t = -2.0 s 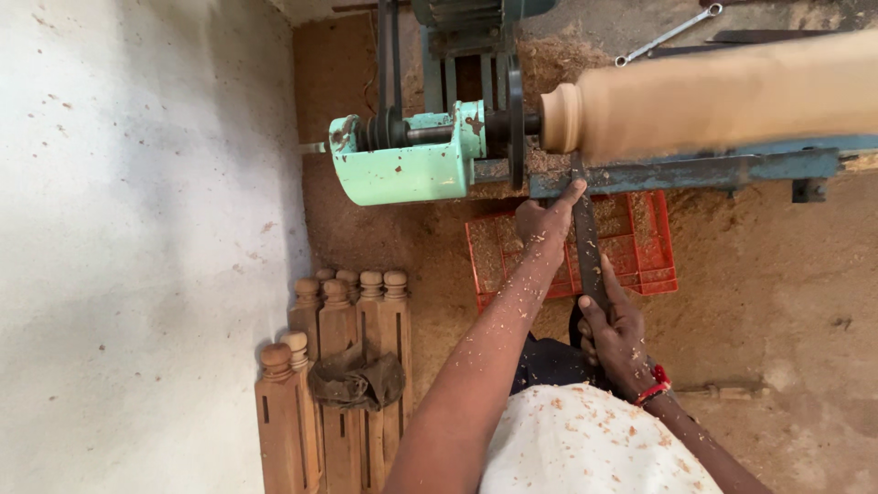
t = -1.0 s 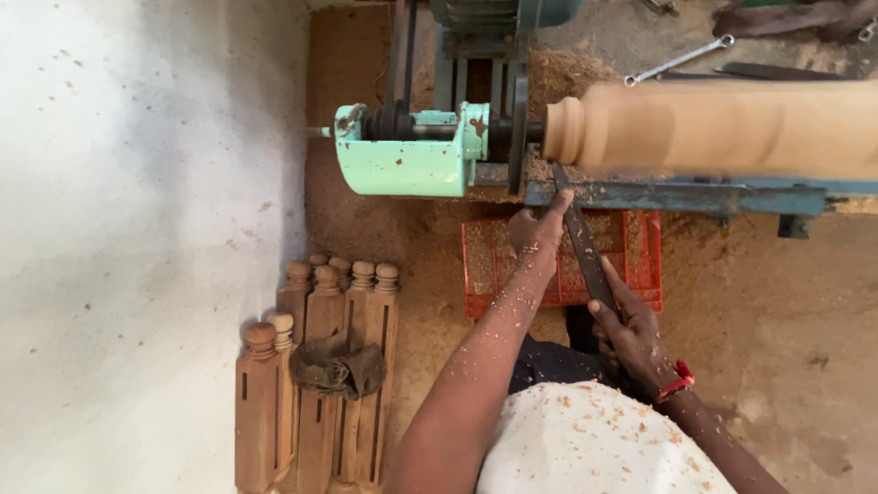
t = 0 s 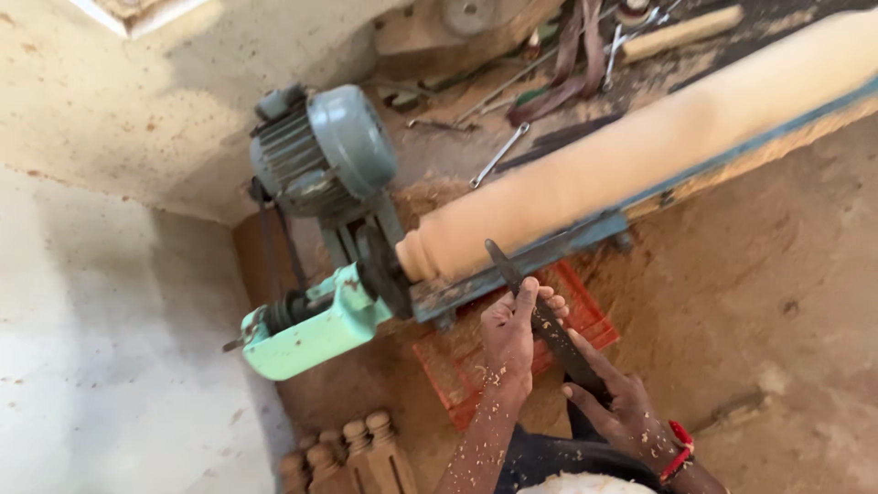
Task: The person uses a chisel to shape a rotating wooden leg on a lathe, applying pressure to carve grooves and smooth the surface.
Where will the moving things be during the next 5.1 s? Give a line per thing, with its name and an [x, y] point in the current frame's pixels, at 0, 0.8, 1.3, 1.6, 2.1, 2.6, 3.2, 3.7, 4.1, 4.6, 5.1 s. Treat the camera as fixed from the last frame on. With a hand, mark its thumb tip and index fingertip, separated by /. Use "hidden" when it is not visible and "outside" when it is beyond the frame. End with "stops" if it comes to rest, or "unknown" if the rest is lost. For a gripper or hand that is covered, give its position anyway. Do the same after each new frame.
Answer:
long dark flat chisel: [546, 322] [689, 128] outside [617, 54] [606, 91] [615, 75] stops
pointed flat steel chisel: [576, 133] [576, 133] [576, 133] [576, 133] [576, 133] [576, 133] [594, 98] [579, 76] outside [583, 42] [543, 299]
wide chisel with wooden handle: hidden hidden hidden hidden outside outside outside outside outside [734, 20] [699, 165]
left hand: [529, 279]/[548, 293] [584, 58]/[599, 76] outside outside outside outside [626, 6]/[625, 2] outside outside outside [533, 251]/[553, 239]
right hand: [567, 388]/[576, 328] [763, 163]/[760, 150] outside [671, 40]/[665, 52] [645, 71]/[633, 73] [610, 93]/[608, 93] outside outside outside [779, 7]/[761, 19] [727, 195]/[726, 201]

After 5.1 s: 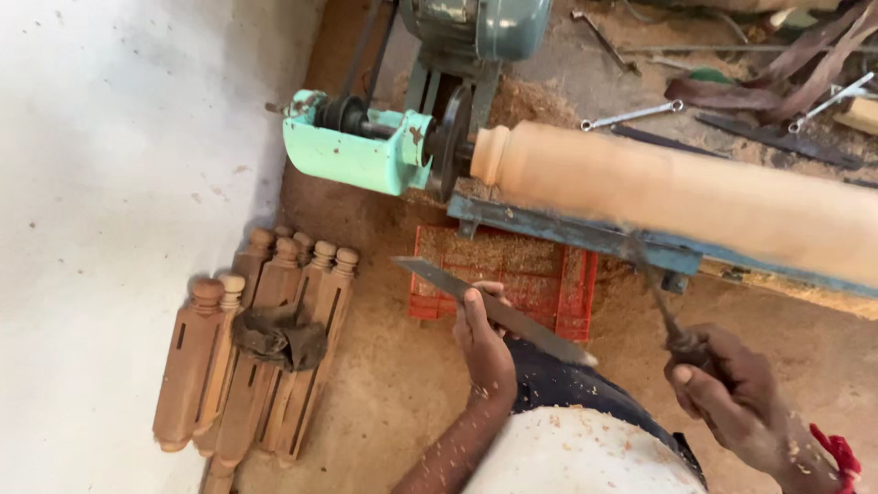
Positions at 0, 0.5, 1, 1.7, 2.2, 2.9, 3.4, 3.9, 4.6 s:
pointed flat steel chisel: [494, 310] [484, 271] hidden hidden hidden hidden hidden hidden hidden
wide chisel with wooden handle: [672, 329] [525, 435] [443, 383] [304, 294] [289, 295] [277, 292] [277, 291] [280, 287] [299, 284]
left hand: [468, 295]/[498, 293] [465, 275]/[463, 273] [444, 233]/[449, 237] [331, 314]/[340, 294] [357, 286]/[359, 246] [356, 277]/[358, 238] [359, 283]/[359, 238] [357, 273]/[364, 235] [346, 271]/[365, 238]
right hand: [686, 366]/[683, 367] [535, 468]/[544, 451] unknown

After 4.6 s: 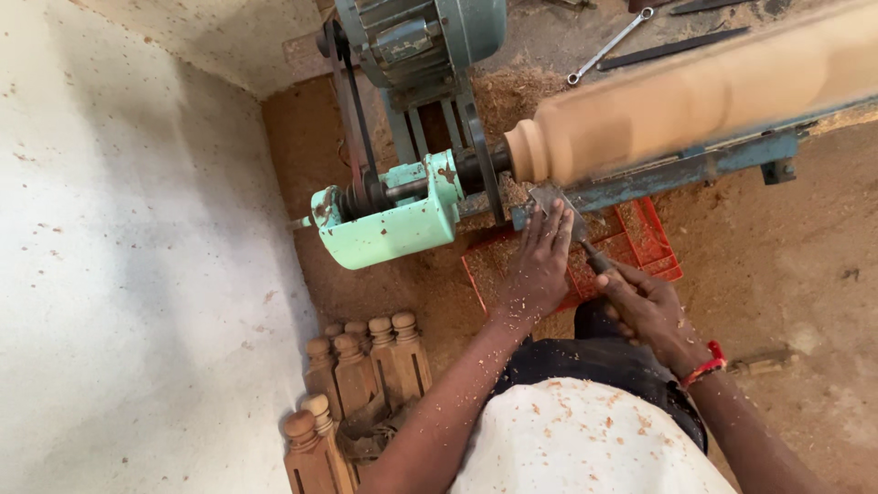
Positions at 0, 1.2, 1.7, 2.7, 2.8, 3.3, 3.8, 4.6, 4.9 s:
wide chisel with wooden handle: [591, 254] [607, 238] [605, 245] [572, 262] [569, 265] [551, 240] [544, 229] stops
right hand: [603, 278]/[599, 266] [623, 257]/[621, 247] [621, 267]/[616, 253] [569, 291]/[568, 292] [563, 292]/[561, 295] [541, 295]/[540, 297] [524, 303]/[531, 290] [519, 306]/[527, 296] [534, 290]/[533, 297]

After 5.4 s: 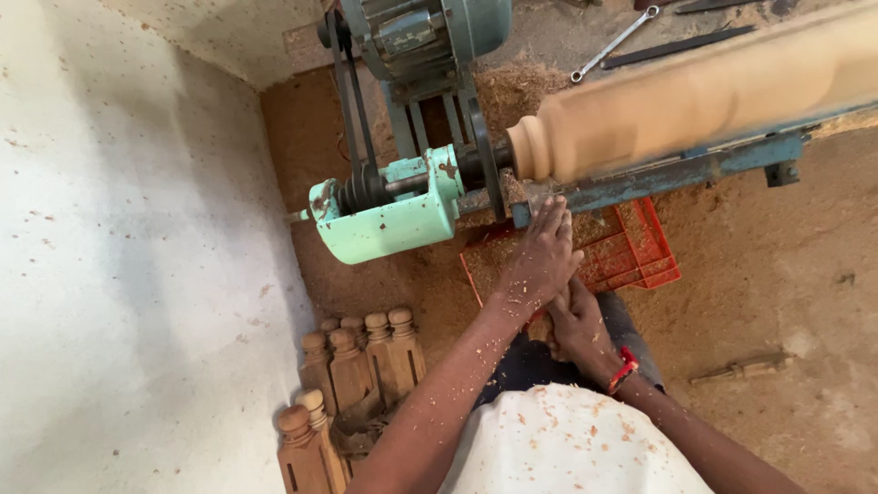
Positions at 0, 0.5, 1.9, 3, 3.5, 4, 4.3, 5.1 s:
wide chisel with wooden handle: [549, 240] [564, 266] [579, 262] [593, 251] [577, 263] [552, 268] [542, 251] [597, 303]
left hand: [577, 247]/[563, 208] [575, 246]/[560, 212] [576, 238]/[566, 204] [581, 237]/[575, 216] [571, 244]/[567, 219] [553, 245]/[559, 222] [544, 249]/[555, 224] [593, 282]/[590, 282]
right hand: [546, 289]/[546, 291] [559, 291]/[558, 292] [574, 286]/[581, 297] [597, 274]/[611, 294] [575, 287]/[578, 301] [540, 294]/[538, 303] [527, 292]/[525, 300] [595, 334]/[598, 341]

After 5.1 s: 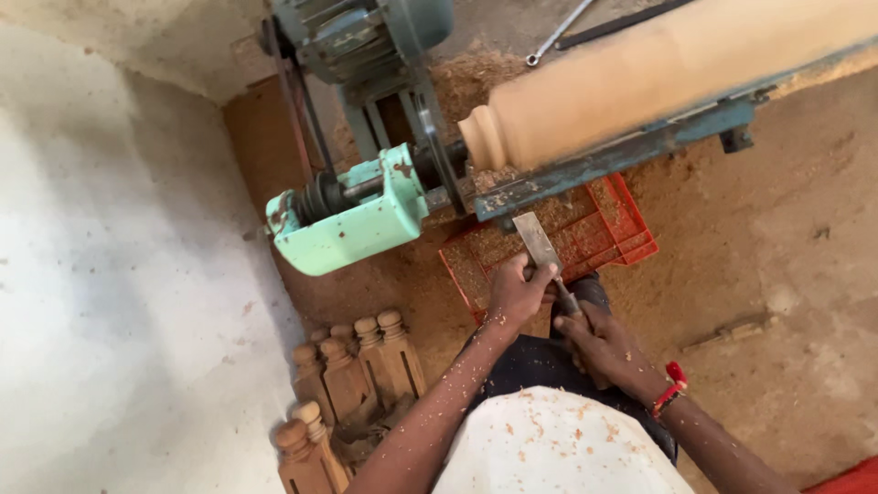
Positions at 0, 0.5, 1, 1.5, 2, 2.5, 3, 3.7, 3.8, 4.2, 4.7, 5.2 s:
pointed flat steel chisel: hidden hidden hidden hidden [574, 205] [614, 283] [575, 266] [524, 254] [521, 253] [521, 243] [518, 232] [519, 235]
wide chisel with wooden handle: [560, 285] [639, 185] hidden hidden hidden hidden hidden hidden hidden hidden hidden hidden
left hand: [553, 266]/[552, 265] [578, 272]/[572, 271] [551, 302]/[543, 300] [553, 282]/[547, 278] [554, 268]/[549, 265] [598, 260]/[588, 252] [585, 273]/[565, 276] [539, 251]/[505, 212] [535, 246]/[504, 207] [543, 241]/[512, 196] [544, 229]/[509, 182] [544, 233]/[510, 181]
right hand: [560, 317]/[565, 323] [633, 206]/[642, 197] [603, 123]/[609, 109] [571, 160]/[575, 149] [570, 206]/[565, 208] [624, 336]/[608, 338] [580, 314]/[573, 310] [525, 280]/[516, 292] [517, 272]/[510, 285] [516, 270]/[507, 272] [518, 257]/[504, 259] [520, 253]/[516, 273]

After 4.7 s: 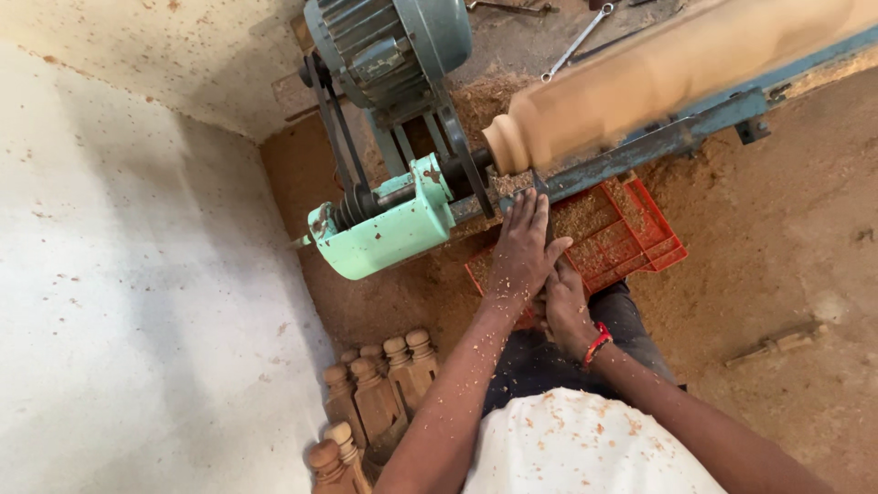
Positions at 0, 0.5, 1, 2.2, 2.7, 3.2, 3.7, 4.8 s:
pointed flat steel chisel: [549, 240] [550, 242] [550, 240] [563, 248] stops
left hand: [575, 237]/[540, 191] [576, 240]/[540, 190] [573, 239]/[538, 191] [569, 250]/[537, 203] [573, 264]/[540, 207] stops
right hand: [549, 265]/[535, 266] [551, 261]/[547, 281] [550, 262]/[548, 277] [576, 277]/[585, 264] [572, 275]/[570, 242] stops

